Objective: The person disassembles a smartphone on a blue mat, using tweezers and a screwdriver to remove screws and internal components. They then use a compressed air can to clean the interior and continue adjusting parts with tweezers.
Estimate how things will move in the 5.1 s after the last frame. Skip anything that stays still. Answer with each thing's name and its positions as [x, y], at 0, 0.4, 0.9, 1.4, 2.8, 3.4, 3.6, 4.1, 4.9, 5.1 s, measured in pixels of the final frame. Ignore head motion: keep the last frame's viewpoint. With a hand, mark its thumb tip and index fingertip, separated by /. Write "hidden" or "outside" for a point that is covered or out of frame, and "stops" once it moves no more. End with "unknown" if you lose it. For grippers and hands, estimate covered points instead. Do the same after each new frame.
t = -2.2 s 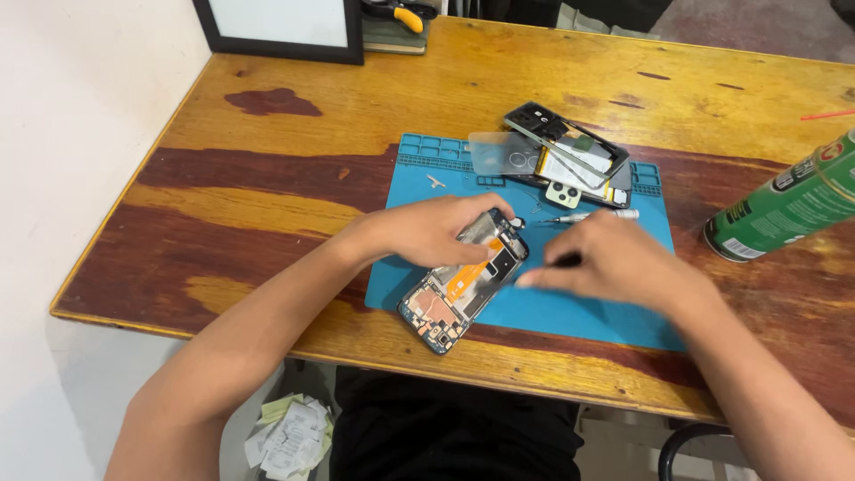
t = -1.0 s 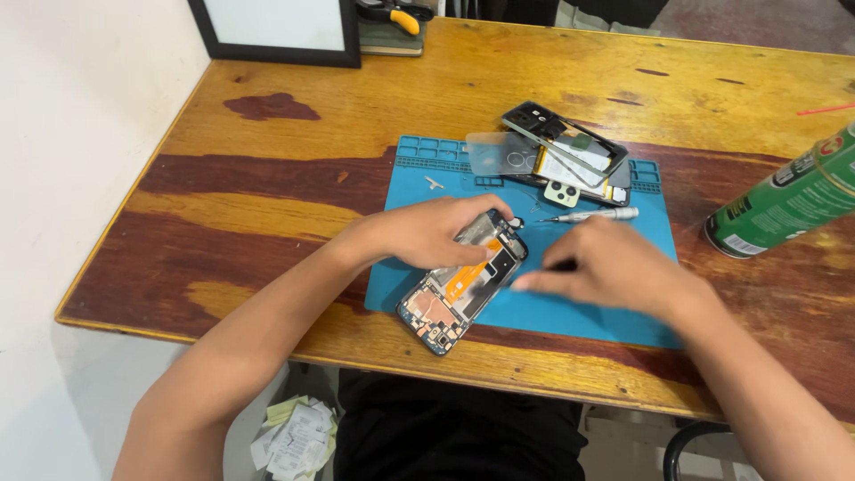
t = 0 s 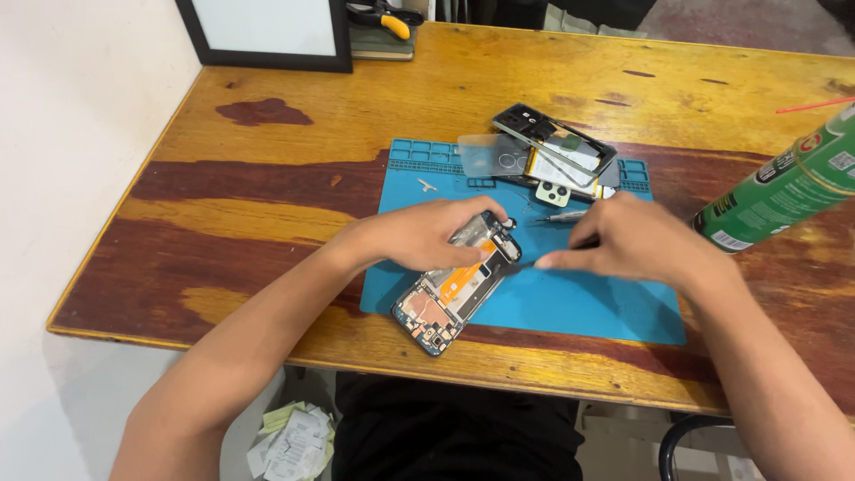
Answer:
small black cleaning brush: [552, 255] [552, 254] [551, 255] [545, 271] [520, 299] [542, 266] [518, 296] [579, 203] [594, 226] [593, 235]
silver precision screwdriver: [576, 215] [576, 215] [576, 215] [576, 215] [576, 215] [576, 215] [576, 215] [576, 215] [570, 254] [559, 264]
left hand: [484, 258]/[502, 222] [484, 258]/[502, 222] [485, 260]/[503, 223] [487, 262]/[506, 226] [487, 264]/[509, 226] [482, 264]/[501, 227] [485, 264]/[504, 225] [482, 253]/[507, 209] [478, 245]/[500, 199] [476, 245]/[499, 201]
right hand: [539, 273]/[571, 260] [539, 271]/[571, 257] [534, 271]/[569, 261] [524, 292]/[558, 275] [515, 313]/[567, 304] [523, 285]/[574, 280] [509, 311]/[566, 300] [572, 216]/[575, 201] [579, 245]/[568, 243] [571, 256]/[557, 255]

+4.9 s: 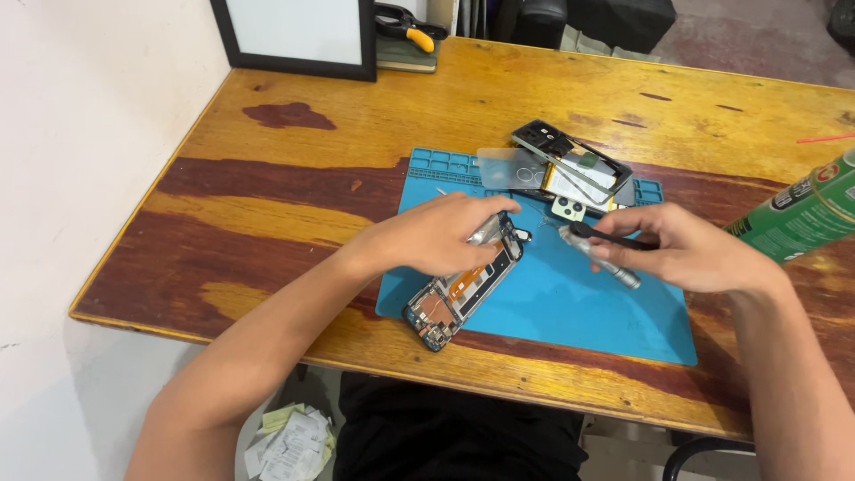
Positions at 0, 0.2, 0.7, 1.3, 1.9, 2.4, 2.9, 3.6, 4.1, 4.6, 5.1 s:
small black cleaning brush: [609, 238] [608, 247] [607, 251] [612, 245] [538, 298] [525, 298] [533, 292] [523, 298] stops
silver precision screwdriver: [600, 259] [588, 268] [582, 279] [593, 276] [535, 306] [521, 307] stops
left hand: [495, 251]/[518, 207] [494, 251]/[517, 209] [490, 253]/[514, 210] [499, 255]/[496, 215] [513, 241]/[516, 234] stops
right hand: [594, 256]/[582, 253] [586, 266]/[571, 265] [584, 275]/[567, 279] [587, 271]/[567, 272] [537, 317]/[507, 304] [521, 318]/[498, 304] [526, 313]/[502, 299] [517, 316]/[495, 303] stops

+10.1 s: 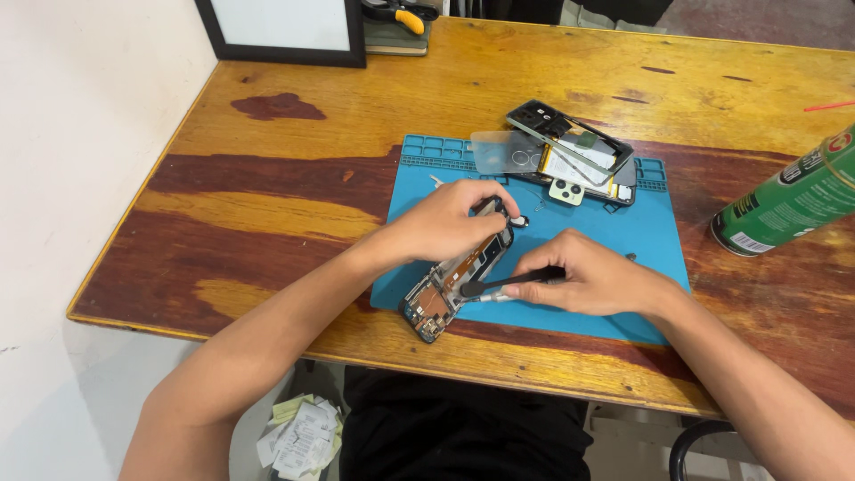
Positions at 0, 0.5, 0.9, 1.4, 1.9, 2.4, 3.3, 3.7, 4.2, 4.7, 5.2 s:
small black cleaning brush: [514, 279] [515, 279] [515, 281] [513, 283] [509, 279] [509, 280] [511, 282] [506, 280] [523, 281] [597, 207] [586, 203]
silver precision screwdriver: [505, 295] [514, 290] [505, 295] [505, 294] [512, 291] [511, 292] [505, 296] [510, 291] [527, 294] [577, 220] [576, 220]
left hand: [504, 221]/[512, 218] [502, 221]/[512, 218] [502, 221]/[512, 218] [503, 221]/[513, 217] [502, 220]/[511, 217] [502, 220]/[512, 217] [502, 220]/[512, 218] [503, 220]/[511, 218] [503, 221]/[512, 218] [522, 248]/[522, 214] [526, 227]/[519, 205]
right hand: [512, 299]/[512, 297] [518, 313]/[515, 299] [515, 300]/[519, 299] [516, 301]/[522, 298] [512, 308]/[495, 294] [509, 319]/[495, 287] [511, 302]/[506, 295] [515, 311]/[500, 296] [537, 309]/[526, 302] [582, 224]/[570, 229] [575, 221]/[565, 229]

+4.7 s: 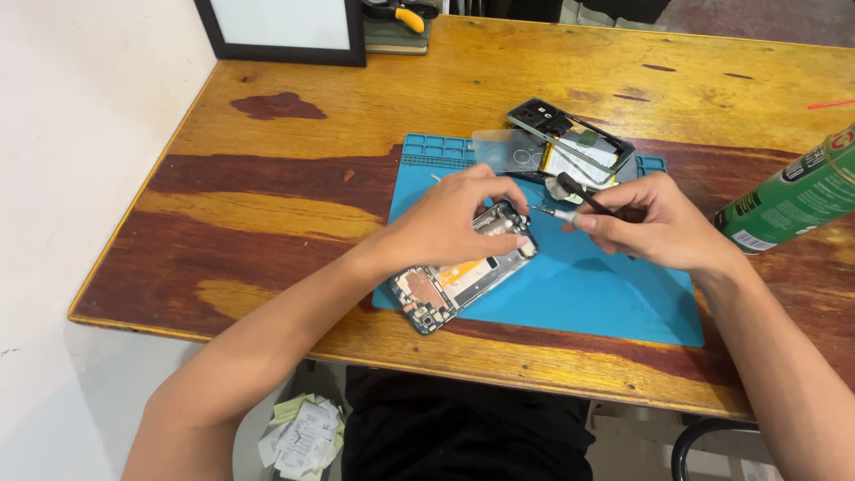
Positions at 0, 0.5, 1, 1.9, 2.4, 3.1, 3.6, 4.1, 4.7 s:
small black cleaning brush: [598, 206] [587, 202] [590, 210] [576, 211] [575, 210] [554, 267] [572, 269] [553, 264] [534, 246]
left hand: [524, 247]/[523, 212] [528, 226]/[520, 204] [520, 222]/[509, 215] [479, 191]/[461, 192] [492, 294]/[463, 237] [473, 264]/[456, 250] [481, 274]/[469, 247] [477, 271]/[465, 249] [472, 270]/[466, 247]
right hand: [583, 223]/[571, 227] [576, 220]/[566, 228] [581, 232]/[572, 240] [582, 224]/[586, 211] [578, 222]/[592, 212] [568, 271]/[571, 267] [554, 286]/[569, 278] [556, 276]/[568, 261] [518, 277]/[557, 294]

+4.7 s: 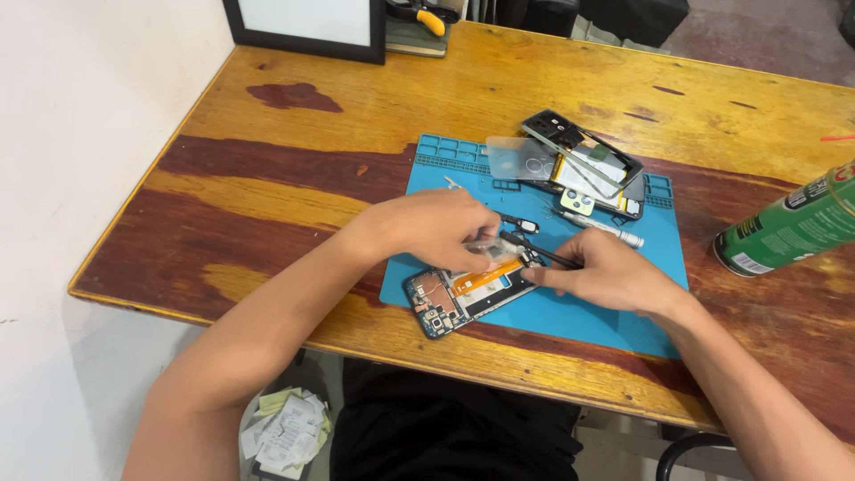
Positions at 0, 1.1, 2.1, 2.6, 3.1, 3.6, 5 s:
small black cleaning brush: [542, 251] [536, 247] [534, 243] [535, 242] [548, 240] [587, 248] [572, 256]
left hand: [481, 270]/[476, 247] [487, 272]/[477, 248] [491, 273]/[488, 245] [490, 271]/[477, 246] [489, 269]/[479, 250] [487, 260]/[475, 253] [501, 268]/[484, 258]
right hand: [525, 279]/[561, 299] [518, 284]/[565, 297] [515, 285]/[560, 296] [519, 286]/[559, 295] [528, 268]/[556, 287] [577, 250]/[582, 268] [562, 267]/[598, 257]

